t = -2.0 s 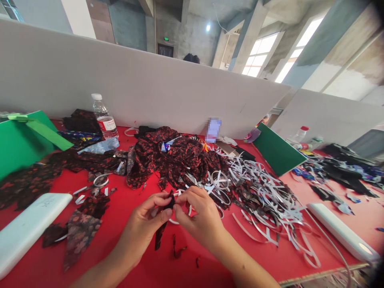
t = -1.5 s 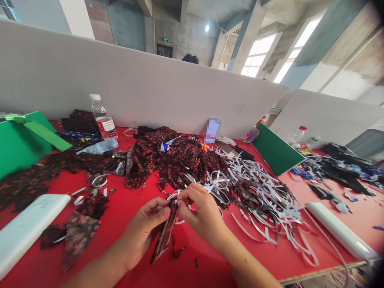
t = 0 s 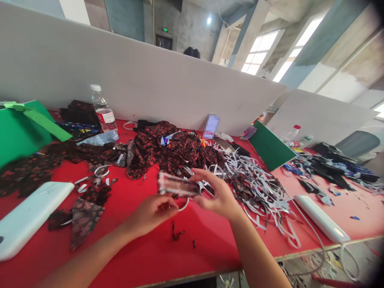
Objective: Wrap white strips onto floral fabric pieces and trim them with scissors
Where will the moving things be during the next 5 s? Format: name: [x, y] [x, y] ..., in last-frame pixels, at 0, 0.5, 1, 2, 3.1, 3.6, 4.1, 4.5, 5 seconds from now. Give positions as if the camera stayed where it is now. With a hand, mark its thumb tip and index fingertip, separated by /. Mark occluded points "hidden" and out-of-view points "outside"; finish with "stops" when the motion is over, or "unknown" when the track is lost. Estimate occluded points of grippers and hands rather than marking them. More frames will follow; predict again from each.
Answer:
floral fabric rectangle with taped edges: [179, 186] [171, 257] [157, 220] [163, 212] stops
orange tassel: [203, 143] [203, 143] [203, 143] [203, 143] [203, 143] [204, 141] [221, 137] [198, 166] [178, 198]
white tape coil: [177, 198] [175, 191] [168, 183] stops
left hand: [178, 212]/[179, 216] [170, 201]/[173, 205] [155, 179]/[160, 180] [146, 175]/[140, 183] [147, 180]/[147, 186] [146, 180]/[148, 186] [148, 180]/[146, 187] [156, 182]/[159, 182] [173, 200]/[172, 207]
right hand: [193, 198]/[192, 171] [196, 256]/[186, 232] [173, 230]/[173, 209] [212, 165]/[208, 174] [210, 139]/[212, 139] [207, 133]/[209, 132] [222, 129]/[220, 128] [201, 163]/[197, 167] [181, 198]/[177, 201]

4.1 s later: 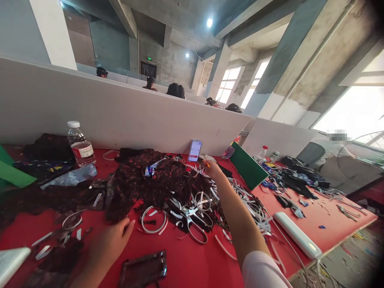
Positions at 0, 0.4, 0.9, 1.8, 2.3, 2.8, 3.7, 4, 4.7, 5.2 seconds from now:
orange tassel: [205, 164] [184, 202] [165, 244] [166, 246] [171, 248] [163, 244] [167, 257] [167, 259] stops
left hand: [131, 223]/[128, 232] [141, 228]/[143, 226] [159, 250]/[158, 258] [153, 248]/[152, 256] [156, 248]/[152, 261] [149, 245]/[146, 253] [154, 259]/[152, 268] [152, 258]/[149, 271] [150, 260]/[146, 273] [150, 262]/[146, 270]
right hand: [204, 156]/[203, 155] [187, 199]/[183, 203] [168, 247]/[163, 249] [171, 250]/[181, 257] [175, 242]/[190, 252] [169, 240]/[175, 251] [173, 253]/[180, 262] [173, 254]/[178, 264] [172, 255]/[175, 263] [171, 259]/[175, 262]

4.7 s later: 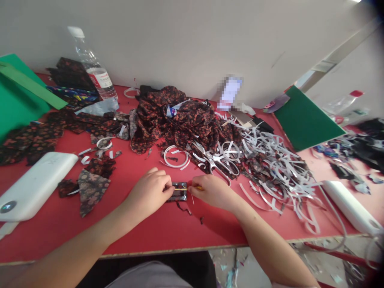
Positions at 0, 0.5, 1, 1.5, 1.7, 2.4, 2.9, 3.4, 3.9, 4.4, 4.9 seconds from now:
loose floral fabric piece: [92, 190] [92, 190] [92, 190] [92, 190] [94, 186] [167, 174] [170, 180] [167, 188] [169, 190] [169, 190] [168, 185]
orange tassel: [187, 189] [186, 190] [191, 189] [192, 187] [196, 185] [201, 190] stops
left hand: [170, 185]/[167, 193] [170, 187]/[167, 192] [172, 184]/[177, 190] [117, 171]/[109, 179] [96, 195]/[88, 198] [147, 155]/[154, 150] [162, 167]/[156, 146] [153, 185]/[156, 177] [152, 194]/[157, 183] [150, 191]/[155, 185] [146, 194]/[151, 180]
right hand: [192, 187]/[194, 193] [190, 189]/[194, 193] [190, 189]/[195, 192] [190, 190]/[197, 191] [192, 184]/[195, 185] [210, 171]/[197, 144] [190, 174]/[185, 169] [184, 191]/[183, 181] [184, 196]/[182, 181] [193, 189]/[182, 182] [191, 179]/[188, 172]

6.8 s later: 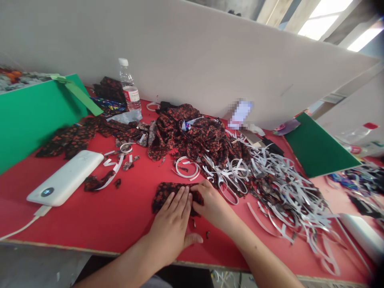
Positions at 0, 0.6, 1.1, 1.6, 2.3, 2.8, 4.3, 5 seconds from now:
floral fabric rectangle with taped edges: [175, 198] [175, 198] [175, 198] [177, 201] [176, 197] [173, 203] [186, 203] [177, 206]
loose floral fabric piece: [174, 197] [180, 198] [177, 199] [178, 197] [177, 194] [175, 200] [184, 201] [176, 202]
orange tassel: [212, 199] [212, 199] [212, 199] [212, 199] [212, 199] hidden [200, 211] [193, 214]
left hand: [205, 241]/[193, 199] [186, 231]/[175, 194] [171, 229]/[170, 196] [166, 208]/[170, 210] [165, 206]/[166, 207] [166, 210]/[172, 208] [195, 188]/[194, 188] [190, 187]/[188, 183]
right hand: [196, 201]/[189, 191] [198, 198]/[195, 184] [191, 215]/[190, 211] [180, 219]/[185, 212] [185, 209]/[185, 211] [186, 205]/[181, 202] [207, 181]/[205, 181] [231, 189]/[230, 181]

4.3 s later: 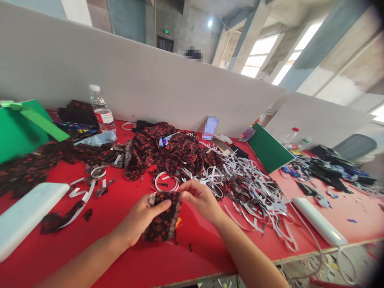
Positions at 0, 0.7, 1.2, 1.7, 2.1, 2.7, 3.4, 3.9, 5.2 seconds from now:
floral fabric rectangle with taped edges: [163, 217] [155, 221] [157, 220] [151, 208] [145, 199] [143, 197] stops
loose floral fabric piece: [163, 216] [156, 220] [157, 218] [151, 207] [146, 198] [143, 197] stops
orange tassel: [178, 222] [173, 229] [178, 230] [163, 226] [149, 223] [145, 210] stops
silver scissors: [199, 182] [199, 186] [229, 186] [215, 165] [191, 183] [183, 197] [183, 201] stops
right hand: [182, 192]/[182, 192] [208, 196]/[207, 188] [247, 174]/[217, 180] [215, 164]/[201, 166] [186, 196]/[187, 183] [178, 223]/[181, 200] [178, 228]/[182, 204] [178, 228]/[184, 207] [181, 231]/[186, 209]

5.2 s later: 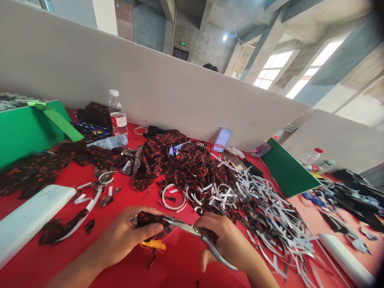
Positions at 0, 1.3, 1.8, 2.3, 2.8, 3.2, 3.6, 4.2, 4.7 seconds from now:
floral fabric rectangle with taped edges: [152, 224] [155, 228] [155, 229] [155, 229] [154, 230] [156, 229] [158, 231] stops
loose floral fabric piece: [151, 222] [154, 226] [155, 228] [154, 228] [154, 228] [155, 227] [157, 229] stops
left hand: [165, 225]/[163, 227] [166, 232]/[172, 227] [168, 235]/[171, 232] [168, 233]/[172, 232] [169, 234]/[173, 236] [169, 232]/[174, 229] [169, 232]/[173, 226] [170, 235]/[177, 229] [171, 236]/[175, 235]
right hand: [193, 270]/[197, 237] [191, 273]/[196, 237] [189, 276]/[193, 235] [191, 277]/[194, 235] [192, 281]/[195, 238] [191, 271]/[196, 237] stops

